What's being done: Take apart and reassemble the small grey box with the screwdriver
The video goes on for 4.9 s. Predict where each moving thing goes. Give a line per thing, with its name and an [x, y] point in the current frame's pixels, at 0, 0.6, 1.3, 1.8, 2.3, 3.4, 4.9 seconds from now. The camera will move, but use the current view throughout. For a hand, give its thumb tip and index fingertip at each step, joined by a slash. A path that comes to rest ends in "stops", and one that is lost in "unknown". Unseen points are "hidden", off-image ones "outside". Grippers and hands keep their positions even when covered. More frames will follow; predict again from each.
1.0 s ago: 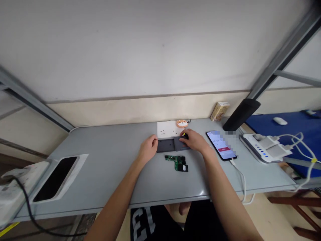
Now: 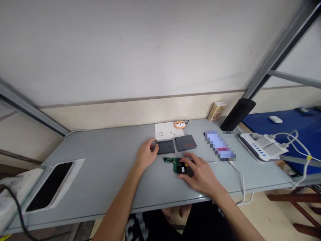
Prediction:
green circuit board: [178, 165] [172, 141] [169, 146] [170, 146] [169, 147] [170, 150] [170, 150]
black and yellow screwdriver: [188, 164] [178, 138] [176, 143] [177, 144] [176, 145] [199, 132] [189, 126]
left hand: [157, 145]/[157, 141] [152, 145]/[155, 144] [154, 146]/[156, 144] [155, 147]/[157, 144] [154, 147]/[157, 146] [171, 155]/[173, 139] [170, 154]/[173, 141]
right hand: [180, 174]/[180, 161] [174, 147]/[173, 140] [171, 150]/[170, 143] [173, 150]/[171, 143] [172, 154]/[169, 144] [198, 122]/[192, 122] [193, 117]/[189, 125]

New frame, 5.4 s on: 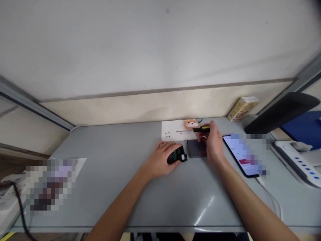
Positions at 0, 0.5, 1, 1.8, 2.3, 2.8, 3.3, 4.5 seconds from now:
black and yellow screwdriver: [200, 130] [202, 131] [201, 135] [200, 136] [199, 138] [200, 143] [196, 143] [189, 139]
left hand: [178, 161]/[183, 147] [180, 161]/[183, 148] [175, 149]/[175, 146] [173, 147]/[174, 147] [173, 147]/[173, 148] [181, 163]/[182, 145] [179, 162]/[182, 146] [179, 161]/[180, 155]
right hand: [213, 121]/[202, 127] [215, 120]/[204, 128] [214, 121]/[201, 131] [212, 122]/[200, 132] [212, 123]/[200, 133] [206, 129]/[199, 139] [198, 133]/[194, 143] [184, 131]/[187, 140]

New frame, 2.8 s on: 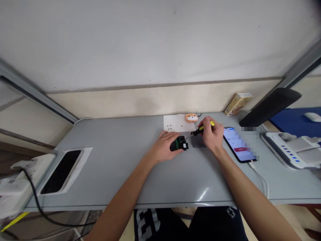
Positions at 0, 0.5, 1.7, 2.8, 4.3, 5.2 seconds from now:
black and yellow screwdriver: [200, 130] [196, 131] [190, 126] stops
black smartphone in pale case: [62, 171] [62, 171] [62, 171] [59, 177] [51, 182] [43, 187]
left hand: [182, 150]/[183, 134] [180, 150]/[183, 135] [181, 149]/[181, 144] [73, 176]/[51, 178] [61, 195]/[49, 185] [43, 201]/[38, 194]
right hand: [206, 117]/[199, 128] [198, 121]/[195, 131] [186, 119]/[188, 128] [190, 119]/[193, 123] stops

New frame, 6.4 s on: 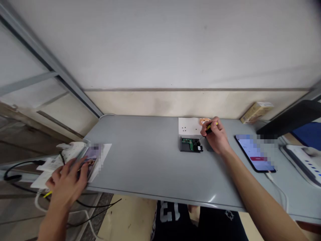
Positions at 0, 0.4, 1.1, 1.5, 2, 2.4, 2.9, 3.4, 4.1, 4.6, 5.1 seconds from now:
left hand: [85, 165]/[84, 159] [94, 165]/[84, 158] [93, 167]/[85, 162] [93, 165]/[85, 160] [93, 169]/[86, 162] [93, 166]/[88, 158] [95, 164]/[85, 156] [94, 167]/[87, 159] [95, 162]/[85, 155] [87, 161]/[88, 156] [77, 171]/[82, 164]
right hand: [212, 122]/[213, 128] [213, 122]/[214, 128] [213, 122]/[214, 128] [212, 122]/[214, 128] [221, 118]/[212, 126] [216, 121]/[212, 126] [223, 116]/[212, 123] [217, 121]/[212, 124] [219, 117]/[211, 124] stops

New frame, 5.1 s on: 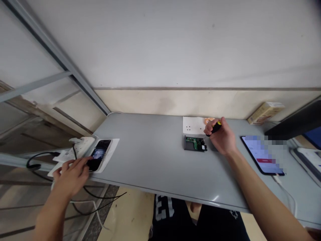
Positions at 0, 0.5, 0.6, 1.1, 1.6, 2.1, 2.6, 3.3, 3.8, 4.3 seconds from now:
left hand: [87, 163]/[91, 158] [101, 147]/[103, 139] [117, 154]/[120, 148] [195, 149]/[198, 144] [199, 149]/[201, 143] [198, 149]/[200, 144] [199, 149]/[200, 144] [199, 149]/[200, 145] [157, 143]/[157, 137] [108, 155]/[100, 147]
right hand: [223, 116]/[215, 127] [222, 119]/[215, 125] [221, 121]/[216, 126] [220, 119]/[213, 122] [222, 117]/[214, 121] [222, 117]/[214, 120] [221, 117]/[215, 120] [220, 119]/[219, 125] [219, 120]/[215, 124] [218, 121]/[214, 123]

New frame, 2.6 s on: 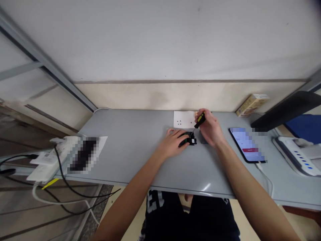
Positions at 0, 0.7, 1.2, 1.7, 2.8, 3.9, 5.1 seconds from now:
black and yellow screwdriver: [200, 120] [208, 121] [200, 122] [199, 123] [207, 121] stops
left hand: [189, 143]/[190, 139] [188, 143]/[190, 139] [145, 140]/[146, 133] [95, 154]/[85, 147] unknown
right hand: [208, 111]/[203, 114] [207, 112]/[207, 119] [206, 113]/[203, 118] [205, 114]/[202, 117] [219, 107]/[205, 115] [214, 110]/[206, 115] [213, 109]/[203, 116]

